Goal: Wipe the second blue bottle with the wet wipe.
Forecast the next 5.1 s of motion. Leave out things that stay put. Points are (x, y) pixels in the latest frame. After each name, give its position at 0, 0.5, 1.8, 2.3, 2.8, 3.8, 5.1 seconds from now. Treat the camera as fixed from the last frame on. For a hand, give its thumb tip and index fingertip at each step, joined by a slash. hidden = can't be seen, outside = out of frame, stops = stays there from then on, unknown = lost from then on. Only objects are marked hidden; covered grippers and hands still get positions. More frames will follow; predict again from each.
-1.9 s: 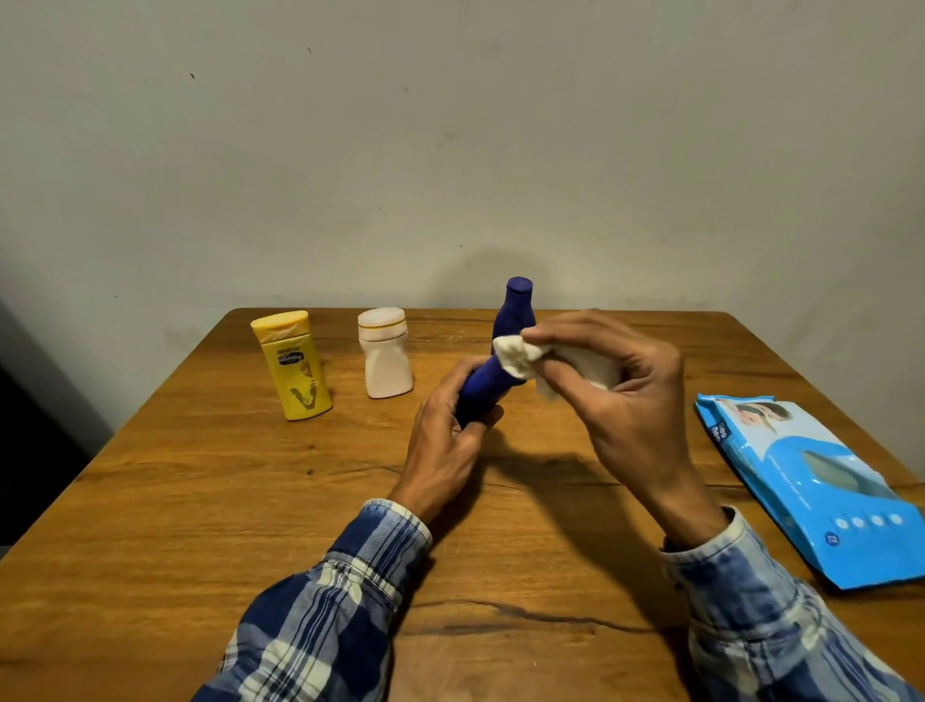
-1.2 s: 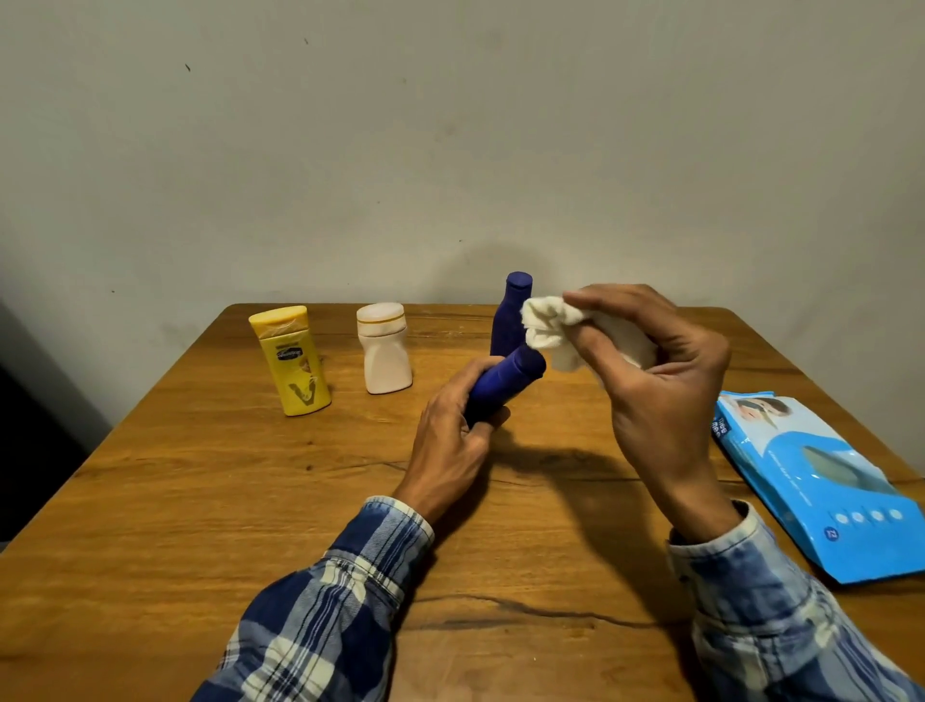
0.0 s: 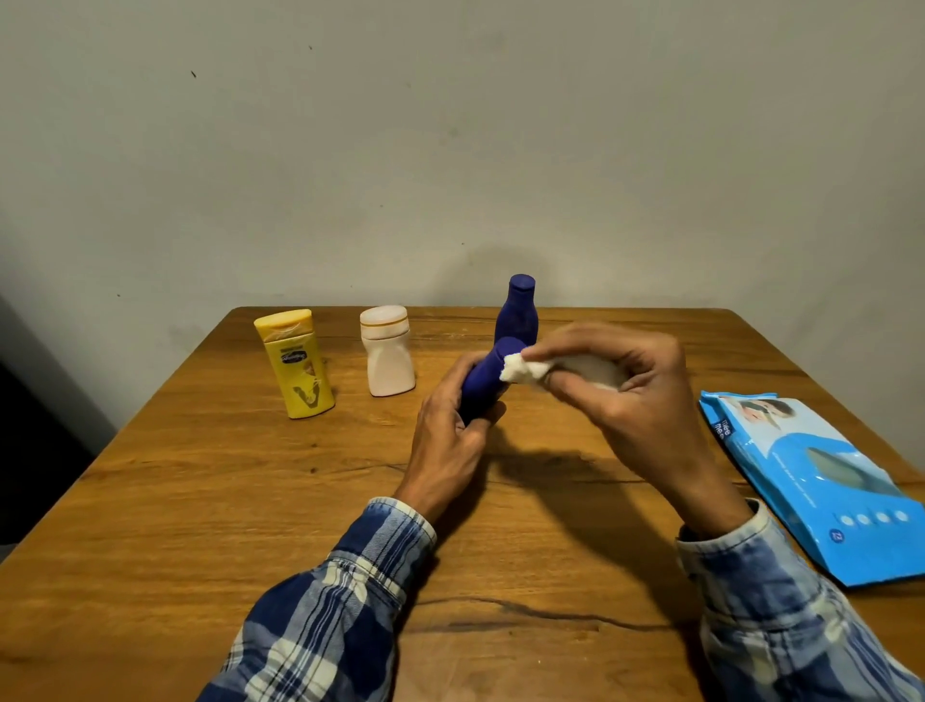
dark blue bottle: (484, 381) (486, 379) (504, 396) (476, 385) (488, 389) (457, 365) (481, 375)
white wet wipe: (549, 371) (557, 372) (549, 346) (506, 369) (495, 376) (468, 424) (474, 422)
left hand: (492, 413)/(499, 357) (506, 408)/(504, 358) (510, 392)/(528, 375) (460, 361)/(518, 387) (459, 359)/(508, 372) (435, 348)/(485, 362) (467, 363)/(517, 371)
right hand: (546, 368)/(535, 344) (555, 358)/(559, 335) (554, 364)/(543, 333) (522, 393)/(509, 373) (508, 400)/(490, 374) (487, 435)/(467, 418) (499, 416)/(482, 392)

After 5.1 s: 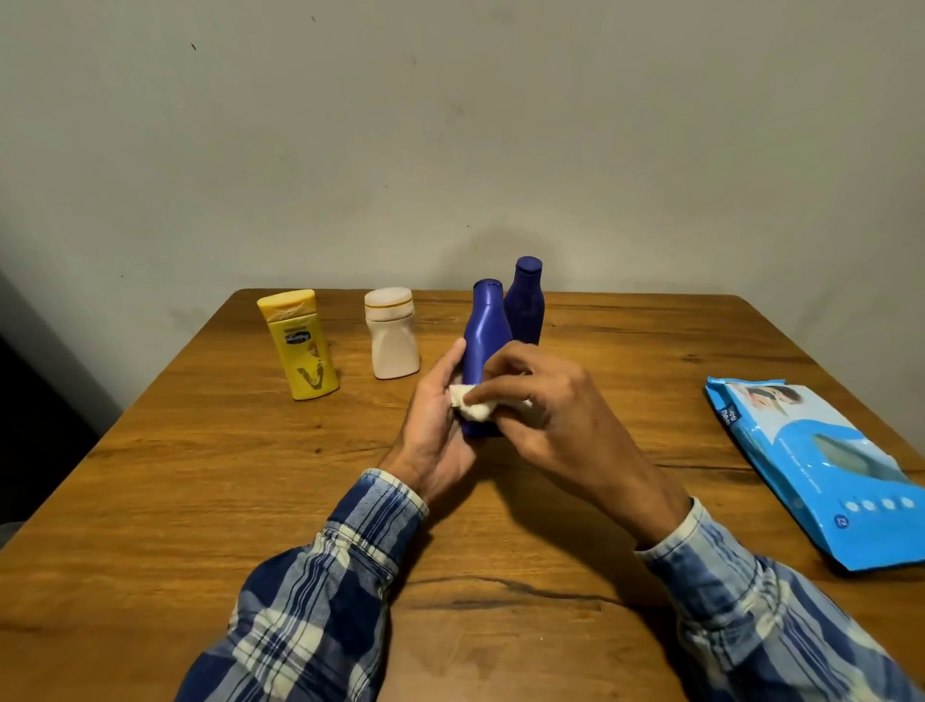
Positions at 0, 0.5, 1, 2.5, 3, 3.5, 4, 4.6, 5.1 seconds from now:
dark blue bottle: (486, 358) (501, 362) (457, 350) (543, 360) (551, 373) (558, 356) (581, 348) (663, 317) (671, 321)
white wet wipe: (478, 404) (489, 393) (515, 373) (564, 328) (535, 348) (602, 330) (640, 314) (672, 305) (688, 301)
left hand: (473, 345)/(522, 353) (484, 353)/(534, 362) (438, 337)/(481, 338) (537, 391)/(511, 337) (543, 397)/(537, 358) (528, 381)/(518, 341) (510, 366)/(489, 331) (578, 340)/(571, 300) (602, 342)/(598, 311)
right hand: (504, 398)/(488, 374) (497, 408)/(484, 386) (520, 390)/(506, 372) (567, 335)/(566, 303) (546, 375)/(522, 358) (601, 331)/(593, 315) (639, 311)/(638, 291) (676, 298)/(681, 277) (689, 297)/(695, 276)

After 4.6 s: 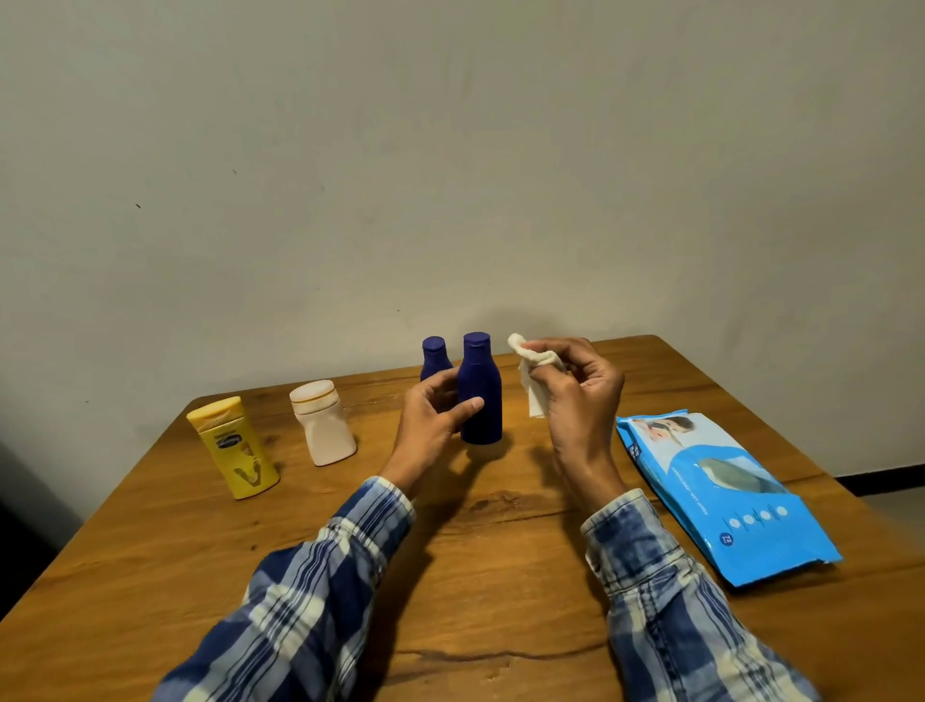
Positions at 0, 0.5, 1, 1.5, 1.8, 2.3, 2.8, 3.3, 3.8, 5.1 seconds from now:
dark blue bottle: (480, 391) (520, 386) (508, 382) (507, 382) (492, 378) stops
dark blue bottle: (437, 369) (437, 369) (437, 369) (437, 369) (437, 369) (437, 369) (447, 402) (436, 423) (433, 421) (432, 429)
white wet wipe: (533, 368) (548, 362) (560, 362) (552, 364) (548, 366) (526, 378) (498, 382) (441, 403) (451, 403) (427, 419)
left hand: (479, 405)/(470, 370) (513, 401)/(508, 373) (502, 397)/(495, 368) (505, 416)/(488, 375) (498, 434)/(480, 394) (434, 404)/(405, 376) (463, 416)/(439, 383) (450, 444)/(439, 401) (446, 447)/(438, 400) (452, 457)/(434, 405)
right hand: (538, 361)/(533, 344) (549, 359)/(547, 341) (561, 358)/(558, 340) (555, 359)/(552, 342) (550, 360)/(546, 344) (525, 372)/(520, 357) (500, 381)/(493, 361) (463, 417)/(441, 395) (450, 403)/(457, 373) (445, 428)/(433, 396)

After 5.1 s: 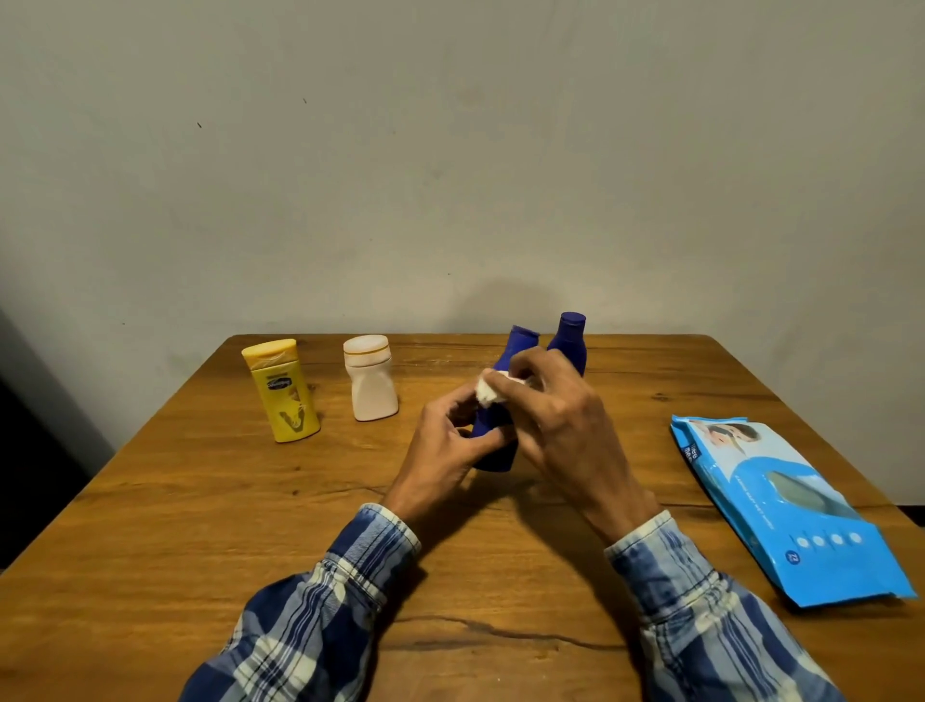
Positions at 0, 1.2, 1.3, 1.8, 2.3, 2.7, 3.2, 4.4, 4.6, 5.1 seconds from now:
dark blue bottle: (503, 401) (515, 398) (515, 396) (500, 395) (499, 384) (493, 372) (472, 372) (457, 367) (456, 361) (492, 381)
white wet wipe: (494, 389) (551, 359) (547, 359) (514, 386) (500, 396) (459, 424) (476, 432) (481, 432) (490, 423) (533, 372)
left hand: (515, 433)/(502, 377) (514, 428)/(501, 370) (511, 427)/(502, 370) (504, 420)/(493, 373) (486, 389)/(501, 360) (451, 365)/(493, 368) (459, 375)/(483, 370) (436, 371)/(470, 370) (435, 369)/(469, 368) (470, 376)/(493, 367)
right hand: (511, 402)/(504, 367) (560, 364)/(555, 333) (554, 374)/(543, 343) (526, 391)/(512, 371) (511, 386)/(506, 362) (473, 435)/(462, 409) (493, 434)/(476, 412) (485, 437)/(473, 414) (490, 423)/(479, 399) (534, 376)/(526, 350)

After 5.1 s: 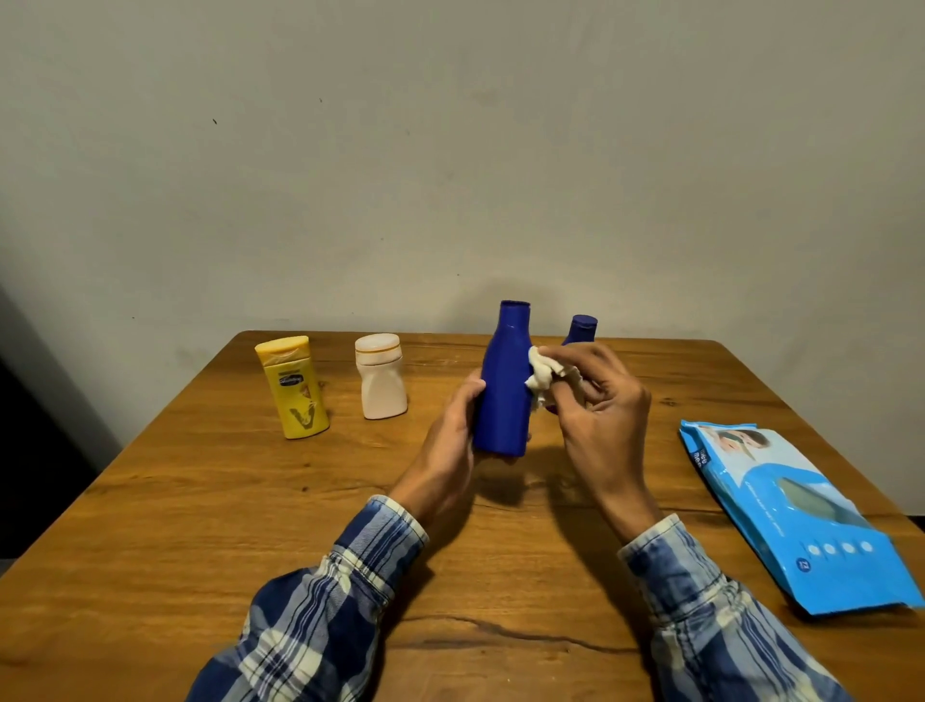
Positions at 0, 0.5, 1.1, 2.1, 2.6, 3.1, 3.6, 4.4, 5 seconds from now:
dark blue bottle: (504, 382) (516, 402) (507, 397) (512, 406) (505, 423) (501, 399) (506, 400) (491, 392) (469, 382)
white wet wipe: (546, 373) (539, 375) (563, 366) (553, 368) (545, 373) (524, 390) (549, 370) (472, 422) (483, 426)
left hand: (482, 377)/(505, 368) (527, 408)/(518, 373) (516, 417)/(512, 375) (528, 417)/(522, 369) (533, 416)/(511, 372) (499, 376)/(522, 376) (490, 368)/(524, 376) (446, 356)/(493, 361) (453, 357)/(488, 365)
right hand: (547, 378)/(540, 352) (547, 383)/(536, 356) (573, 354)/(555, 336) (566, 363)/(553, 339) (546, 376)/(534, 352) (535, 386)/(523, 366) (557, 371)/(550, 346) (482, 442)/(467, 415) (507, 411)/(495, 391)

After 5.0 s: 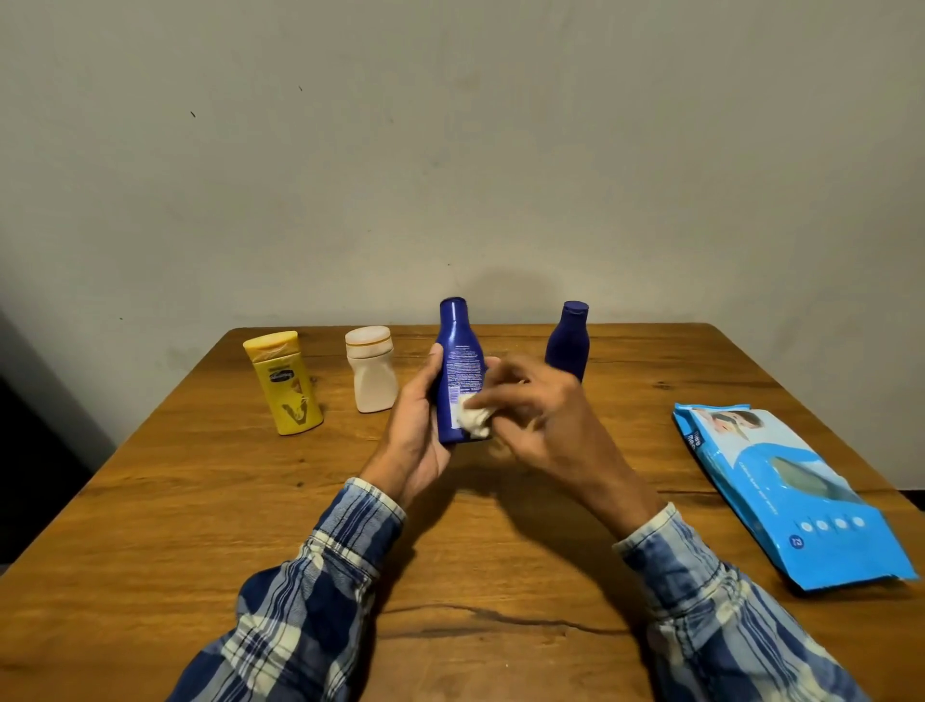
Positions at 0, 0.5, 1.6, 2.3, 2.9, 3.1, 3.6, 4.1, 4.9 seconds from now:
dark blue bottle: (461, 372) (464, 373) (449, 366) (436, 357) (486, 372) (508, 386) (516, 395) (483, 375) (480, 379)
white wet wipe: (476, 415) (487, 414) (464, 439) (500, 406) (512, 381) (532, 359) (530, 348) (475, 449) (534, 412)
left hand: (444, 348)/(479, 354) (446, 347)/(472, 355) (442, 352)/(449, 340) (452, 350)/(412, 335) (487, 366)/(464, 334) (513, 391)/(492, 342) (511, 381)/(518, 342) (475, 366)/(476, 339) (472, 369)/(458, 344)
right hand: (499, 399)/(487, 380) (494, 401)/(484, 383) (477, 440)/(466, 425) (509, 406)/(510, 383) (518, 375)/(510, 357) (544, 364)/(533, 336) (545, 365)/(533, 331) (478, 448)/(463, 438) (534, 400)/(523, 398)

